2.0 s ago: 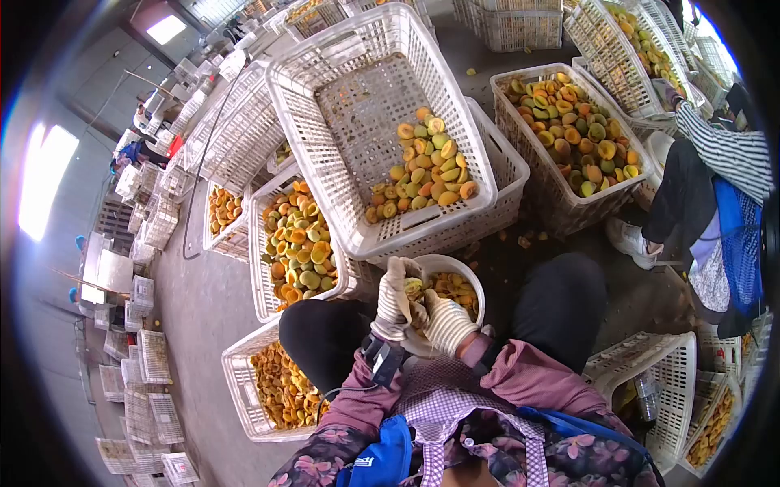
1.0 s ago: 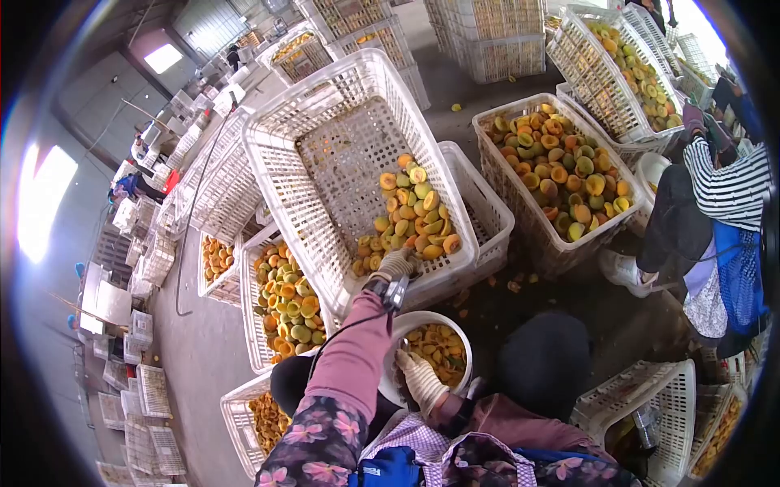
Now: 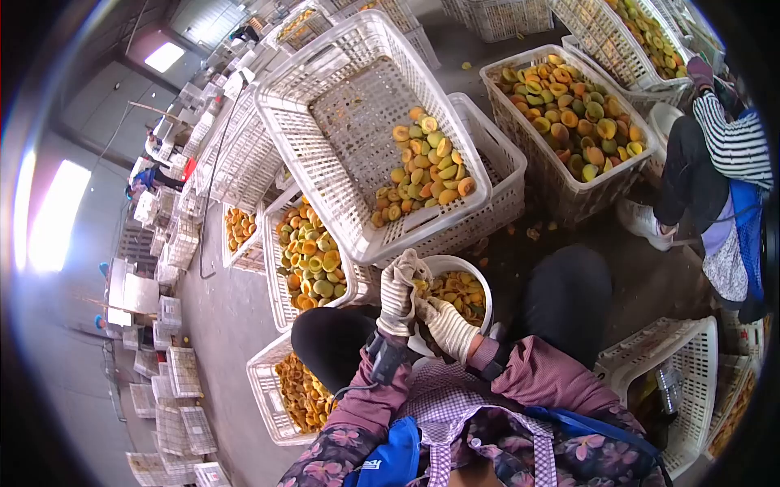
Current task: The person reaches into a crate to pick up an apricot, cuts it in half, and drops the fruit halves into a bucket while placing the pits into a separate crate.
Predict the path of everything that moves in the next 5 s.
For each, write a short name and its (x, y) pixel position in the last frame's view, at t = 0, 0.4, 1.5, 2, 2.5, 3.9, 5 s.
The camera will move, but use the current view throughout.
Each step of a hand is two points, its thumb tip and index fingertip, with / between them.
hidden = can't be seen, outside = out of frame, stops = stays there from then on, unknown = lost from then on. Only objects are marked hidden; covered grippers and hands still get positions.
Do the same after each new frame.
small metal pitting knife: (418, 300) (399, 318) (422, 285) (420, 291) (418, 297) (423, 293) hidden
yellow apricot half: (419, 287) (393, 295) hidden hidden hidden hidden hidden
orange apricot half: hidden hidden hidden hidden hidden (419, 281) (413, 319)
left hand: (410, 259)/(423, 268) (383, 276)/(392, 270) (403, 252)/(421, 256) (412, 263)/(422, 273) (364, 197)/(382, 186) (397, 262)/(415, 262) (424, 284)/(431, 291)
right hand: (416, 296)/(409, 309) (401, 320)/(402, 348) (422, 286)/(425, 286) (415, 302)/(405, 310) (419, 300)/(412, 321) (424, 297)/(429, 290) unknown

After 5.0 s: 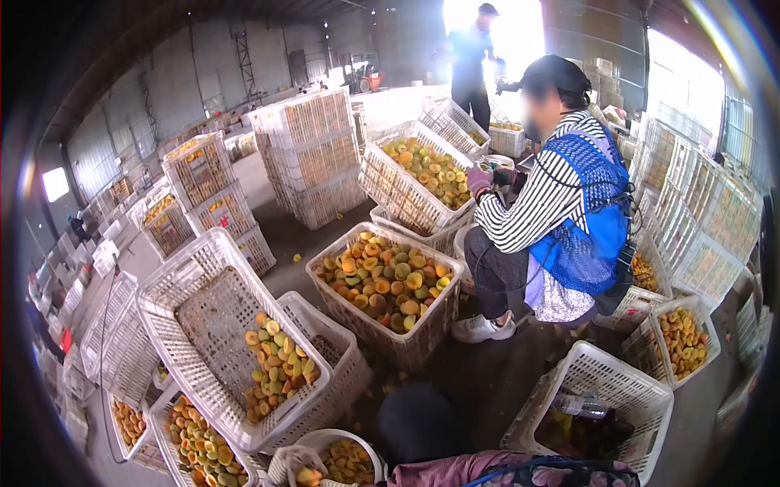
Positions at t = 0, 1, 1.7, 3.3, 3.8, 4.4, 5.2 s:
small metal pitting knife: hidden (300, 440) (304, 436) hidden hidden (299, 477) (292, 478)
yellow-green apricot half: hidden hidden hidden hidden hidden (276, 478) (296, 475)
left hand: (304, 449)/(313, 453) (265, 385)/(270, 385) (276, 436)/(279, 426) (266, 439)/(276, 437) (262, 443)/(269, 448) (244, 456)/(271, 469) (280, 442)/(294, 461)
right hand: (523, 107)/(517, 98) (506, 94)/(514, 80) (300, 444)/(301, 440) (317, 475)/(306, 467) (293, 465)/(286, 471) (293, 481)/(295, 477) (299, 484)/(295, 482)

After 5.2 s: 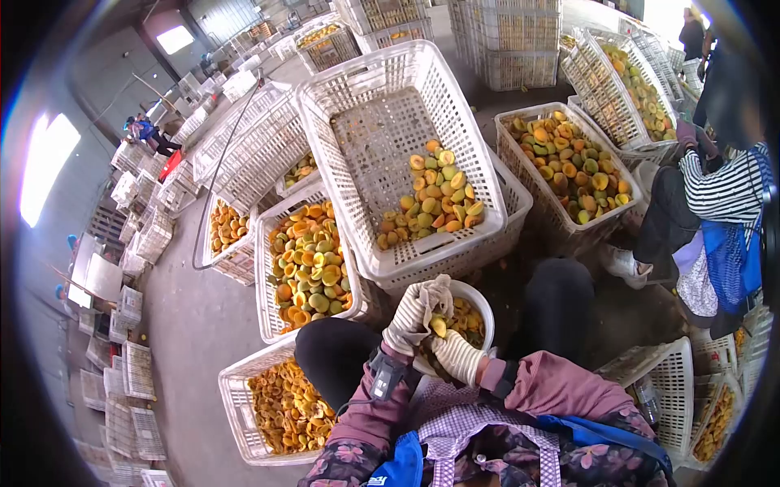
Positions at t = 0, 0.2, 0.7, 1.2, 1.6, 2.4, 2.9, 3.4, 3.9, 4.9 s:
small metal pitting knife: (426, 326) (425, 326) (439, 298) (450, 280) (442, 308) (447, 302) (450, 299) hidden hidden hidden
yellow-green apricot half: (438, 324) (398, 288) hidden hidden hidden hidden hidden hidden hidden hidden
yellow-green apricot half: hidden hidden hidden (451, 266) (447, 292) hidden hidden hidden hidden hidden
orange apricot half: hidden hidden hidden hidden hidden hidden (448, 284) (443, 301) (441, 310) hidden
left hand: (440, 279)/(444, 306) (372, 263)/(394, 268) (434, 229)/(431, 217) (445, 252)/(457, 256) (431, 265)/(450, 281) (463, 225)/(454, 221) (429, 259)/(453, 275) (439, 270)/(448, 298) (440, 285)/(447, 304) (449, 228)/(454, 213)
right hand: (422, 334)/(414, 330) (425, 325)/(423, 346) (435, 303)/(430, 319) (447, 285)/(445, 284) (436, 314)/(435, 312) (441, 302)/(434, 320) (448, 299)/(446, 299) (433, 312)/(420, 327) (432, 326)/(431, 352) (457, 297)/(447, 306)

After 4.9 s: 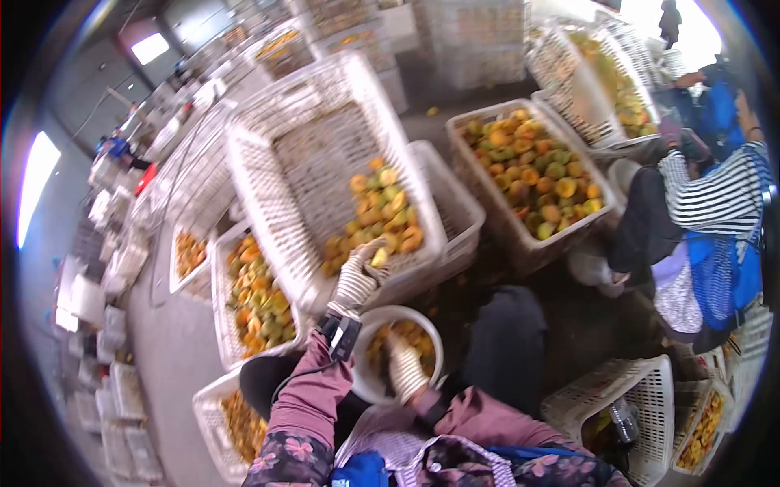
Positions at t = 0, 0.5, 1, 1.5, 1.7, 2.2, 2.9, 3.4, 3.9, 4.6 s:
small metal pitting knife: hidden (382, 332) (379, 350) (368, 360) (363, 365) (371, 357) (379, 347) (366, 374) (377, 335) (380, 344)
yellow apricot half: (379, 257) (365, 337) (369, 344) (368, 363) (309, 311) hidden hidden hidden hidden hidden
yellow-green apricot half: hidden hidden hidden hidden hidden hidden (367, 337) (371, 358) hidden hidden
left hand: (378, 261)/(383, 245) (348, 323)/(356, 316) (353, 323)/(367, 321) (364, 334)/(372, 351) (278, 314)/(301, 308) (398, 255)/(392, 240) (350, 327)/(366, 320) (376, 353)/(384, 352) (383, 248)/(385, 246) (359, 320)/(384, 321)
right hand: (386, 336)/(378, 344) (376, 342)/(380, 334) (373, 351)/(372, 355) (364, 368)/(365, 380) (367, 365)/(368, 388) (377, 338)/(374, 356) (376, 353)/(379, 347) (361, 381)/(360, 389) (377, 340)/(370, 360) (376, 347)/(379, 339)

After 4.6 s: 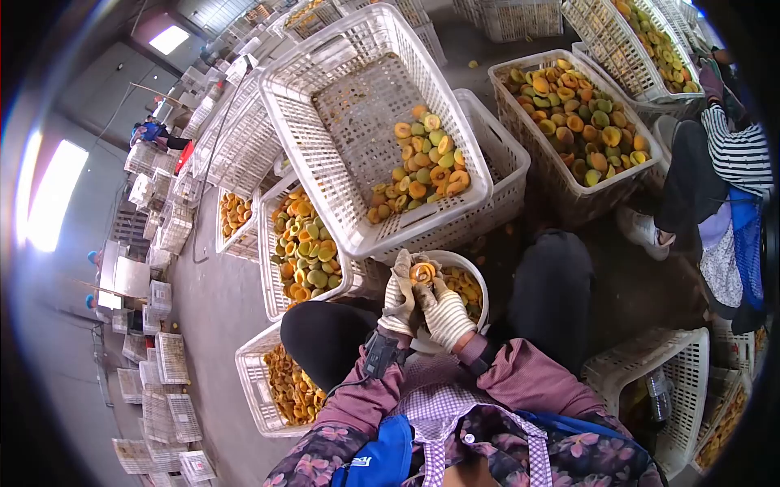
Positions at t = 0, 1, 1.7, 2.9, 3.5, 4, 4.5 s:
small metal pitting knife: (425, 285) (421, 291) (439, 260) (424, 270) (440, 267) (428, 284) (414, 300)
orange apricot half: (423, 273) (311, 229) hidden hidden hidden hidden hidden
ripe orange apricot half: hidden hidden hidden hidden (432, 245) (425, 271) (418, 288)
left hand: (403, 258)/(429, 260) (323, 222)/(333, 206) (412, 218)/(419, 219) (437, 172)/(443, 171) (434, 249)/(438, 232) (412, 257)/(425, 259) (412, 266)/(417, 274)
right hand: (420, 287)/(424, 281) (424, 290)/(420, 316) (435, 267)/(426, 277) (424, 275)/(416, 295) (432, 272)/(433, 268) (426, 288)/(424, 286) (412, 302)/(401, 315)

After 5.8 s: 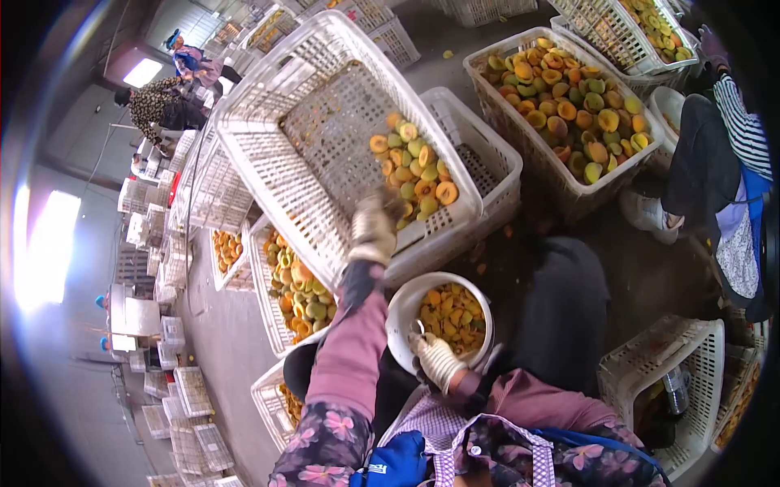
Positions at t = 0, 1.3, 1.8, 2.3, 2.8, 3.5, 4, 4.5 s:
small metal pitting knife: (418, 329) (421, 329) (414, 336) (407, 343) (399, 351) (410, 330) (417, 317) hidden
orange apricot half: hidden (413, 318) (406, 325) (413, 351) (283, 304) hidden hidden hidden
left hand: (380, 190)/(391, 189) (397, 309)/(404, 300) (386, 315)/(392, 310) (408, 331)/(412, 331) (286, 321)/(296, 295) (413, 232)/(409, 230) (380, 273)/(381, 265) (390, 309)/(392, 299)
right hand: (411, 334)/(411, 348) (412, 337)/(417, 332) (407, 337)/(398, 337) (400, 368)/(386, 354) (393, 352)/(397, 367) (406, 340)/(407, 344) (415, 322)/(411, 321) (411, 326)/(410, 313)

